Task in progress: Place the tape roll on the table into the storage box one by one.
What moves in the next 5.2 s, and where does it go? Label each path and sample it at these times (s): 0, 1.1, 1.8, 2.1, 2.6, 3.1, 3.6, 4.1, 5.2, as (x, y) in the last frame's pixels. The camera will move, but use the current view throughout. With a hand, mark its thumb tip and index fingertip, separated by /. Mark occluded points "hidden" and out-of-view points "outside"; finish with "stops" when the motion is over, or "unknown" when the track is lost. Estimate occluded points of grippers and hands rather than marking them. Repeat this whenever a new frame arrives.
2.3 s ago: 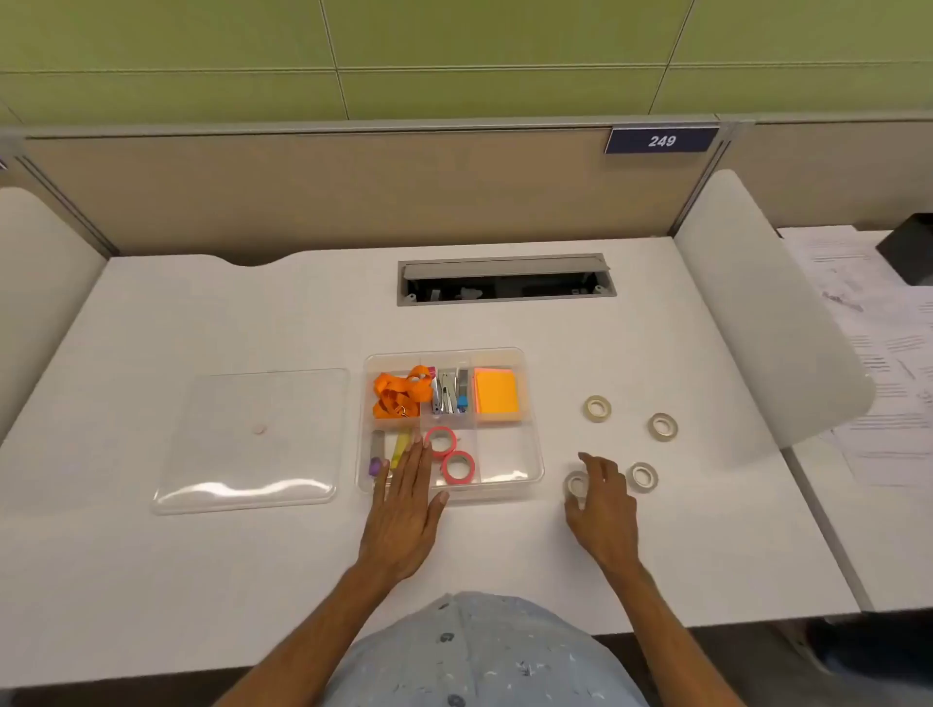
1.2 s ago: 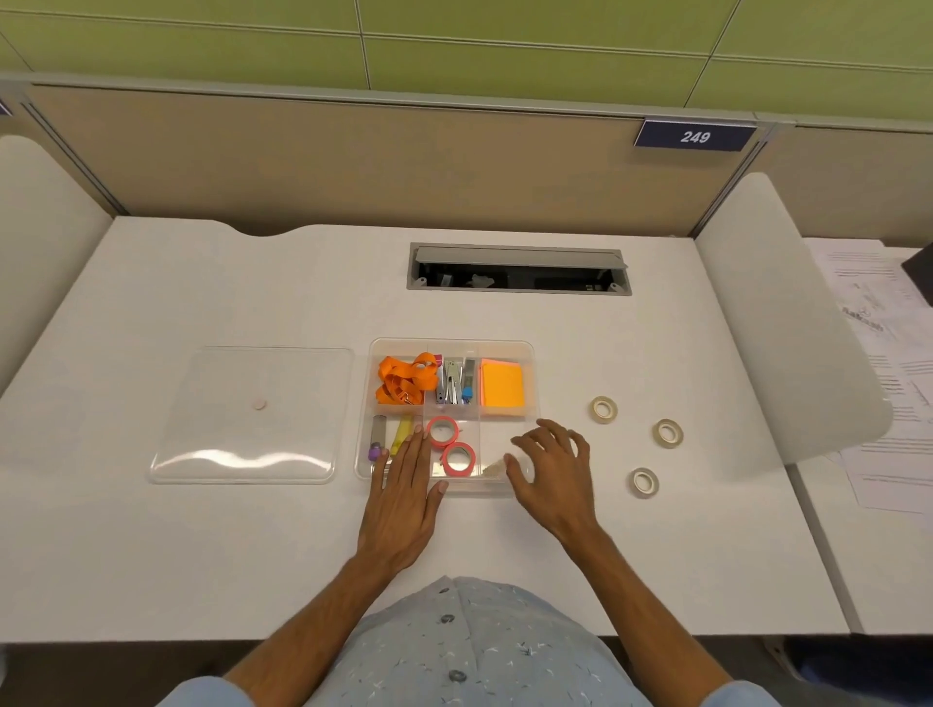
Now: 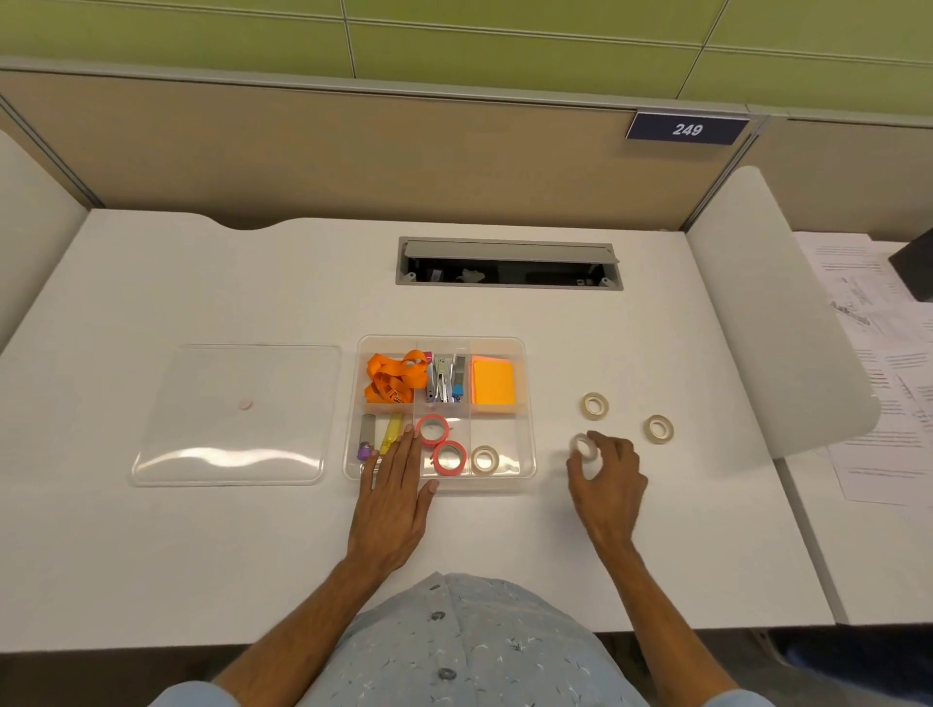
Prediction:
small beige tape roll: (586, 446) (504, 458) (504, 458) (504, 458) (504, 458) (504, 458) (504, 458) (504, 458) hidden
small beige tape roll: (593, 405) (594, 404) (573, 445) (539, 437) (505, 458) stops
small beige tape roll: (659, 429) (659, 429) (659, 429) (659, 429) (659, 429) (661, 428) (616, 452) (534, 448) (490, 456)
right hand: (573, 457)/(583, 440) (587, 448)/(598, 418) (576, 460)/(583, 454) (540, 454)/(555, 424) (553, 453)/(551, 426) (625, 473)/(661, 440) (621, 473)/(624, 459) (528, 461)/(541, 435) (503, 468)/(494, 440)

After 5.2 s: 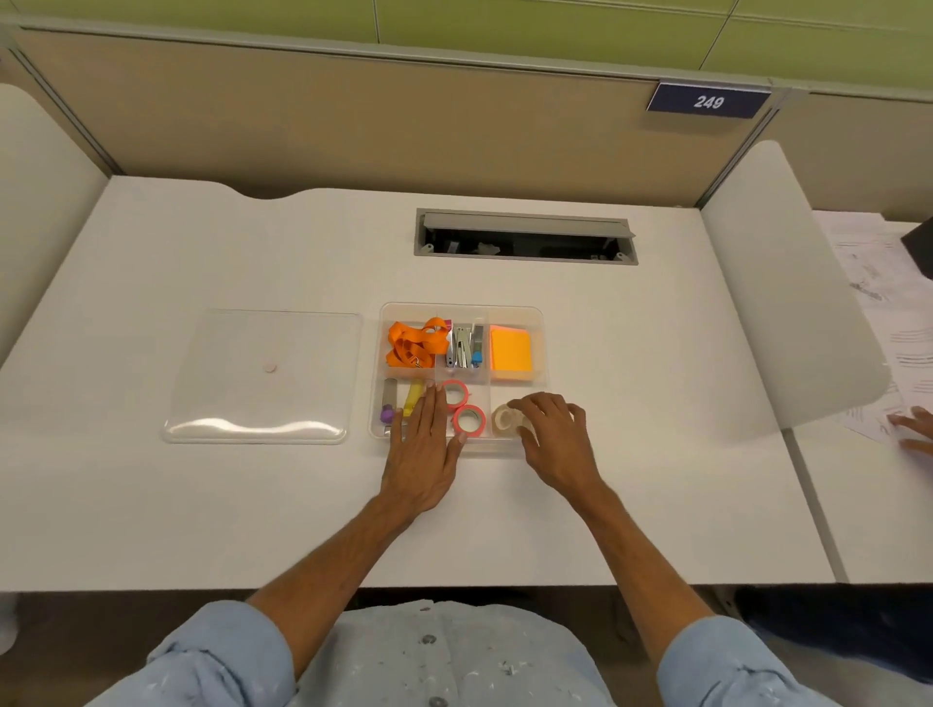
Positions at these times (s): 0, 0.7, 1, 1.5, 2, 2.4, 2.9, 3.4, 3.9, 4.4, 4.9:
small beige tape roll: (523, 421) (523, 421) (523, 421) (523, 421) (523, 421) (523, 421) (520, 416) (511, 403) (502, 390) stops
small beige tape roll: (512, 417) (519, 411) (510, 390) (501, 390) (501, 393) (501, 393) (501, 393) (501, 393) hidden hidden hidden
right hand: (524, 428)/(515, 402) (511, 423)/(509, 396) (512, 404)/(522, 382) (503, 400)/(515, 391) (539, 394)/(533, 385) (532, 420)/(528, 405) (526, 399)/(528, 395) (515, 384)/(521, 383) (496, 398)/(518, 387) (531, 397)/(525, 388) (524, 425)/(521, 405)

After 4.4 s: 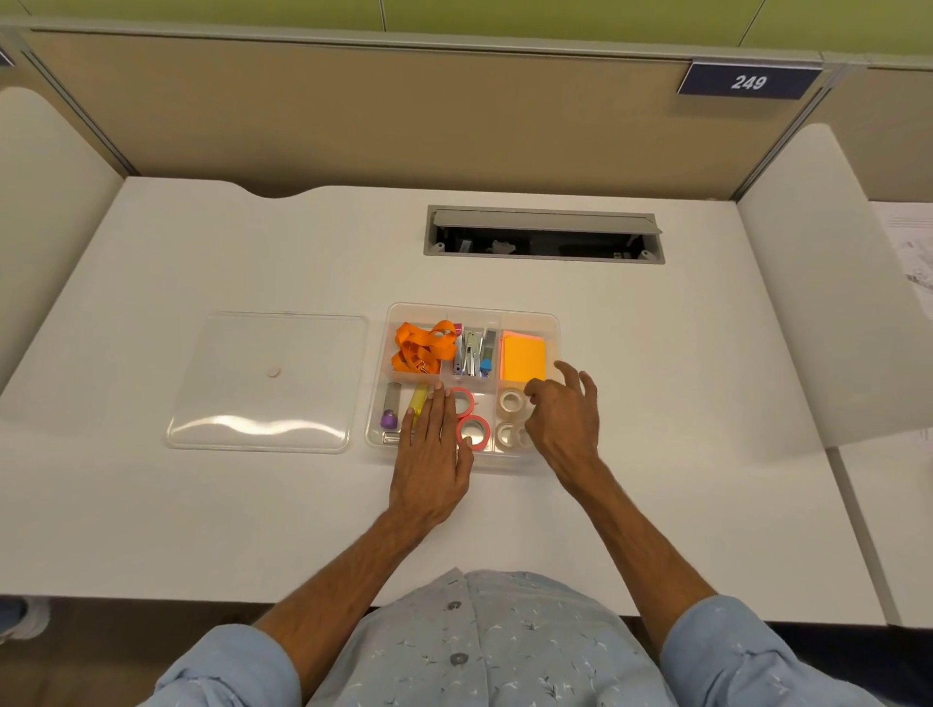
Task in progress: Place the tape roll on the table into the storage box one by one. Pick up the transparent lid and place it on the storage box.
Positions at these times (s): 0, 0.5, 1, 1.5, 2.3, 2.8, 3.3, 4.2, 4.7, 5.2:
transparent plastic lid: (273, 378) (273, 378) (273, 378) (273, 378) (273, 378) (273, 378) (273, 378) (273, 378) (273, 378) (253, 383)
left hand: (466, 440)/(448, 398) (468, 440)/(453, 399) (468, 439)/(454, 400) (468, 440)/(454, 401) (468, 439)/(454, 400) (470, 440)/(450, 398) (469, 439)/(453, 396) (325, 444)/(318, 408) (267, 460)/(248, 424) (203, 474)/(129, 470)
right hand: (542, 410)/(535, 400) (533, 440)/(531, 418) (517, 430)/(532, 423) (523, 430)/(522, 424) (536, 429)/(538, 422) (521, 426)/(523, 410) (516, 428)/(522, 416) (374, 425)/(360, 407) (334, 457)/(307, 426) (311, 429)/(300, 411)

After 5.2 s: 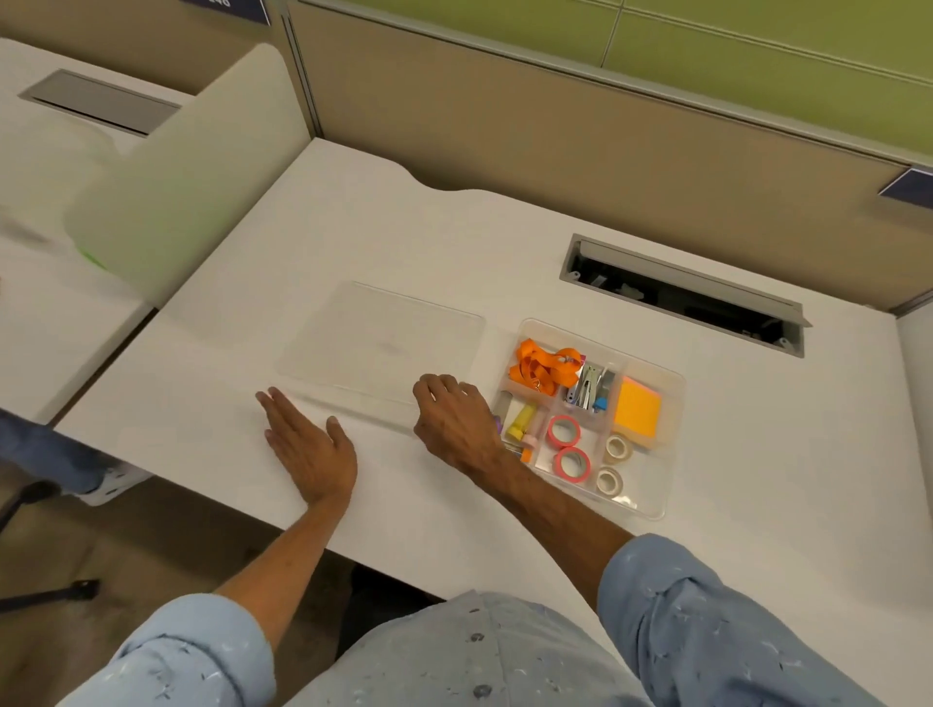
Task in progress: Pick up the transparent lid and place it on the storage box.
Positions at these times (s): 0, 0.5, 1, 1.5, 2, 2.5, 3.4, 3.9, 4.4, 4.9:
transparent plastic lid: (386, 353) (395, 316) (445, 356) (511, 374) (578, 405) (581, 412) stops
left hand: (330, 421)/(275, 398) (347, 362)/(319, 342) (355, 330)/(353, 312) (422, 354)/(428, 349) (489, 388)/(497, 363) (497, 397)/(503, 366) (515, 400)/(505, 366) (541, 420)/(518, 380) (545, 406)/(519, 367) (566, 370)/(560, 331)
right hand: (435, 413)/(429, 393) (479, 314)/(475, 302) (560, 288)/(553, 282) (613, 377)/(618, 370) (687, 446)/(693, 419) (686, 446)/(694, 425) (689, 443)/(706, 429) (639, 448)/(680, 424) (649, 444)/(682, 417) (645, 387)/(664, 357)

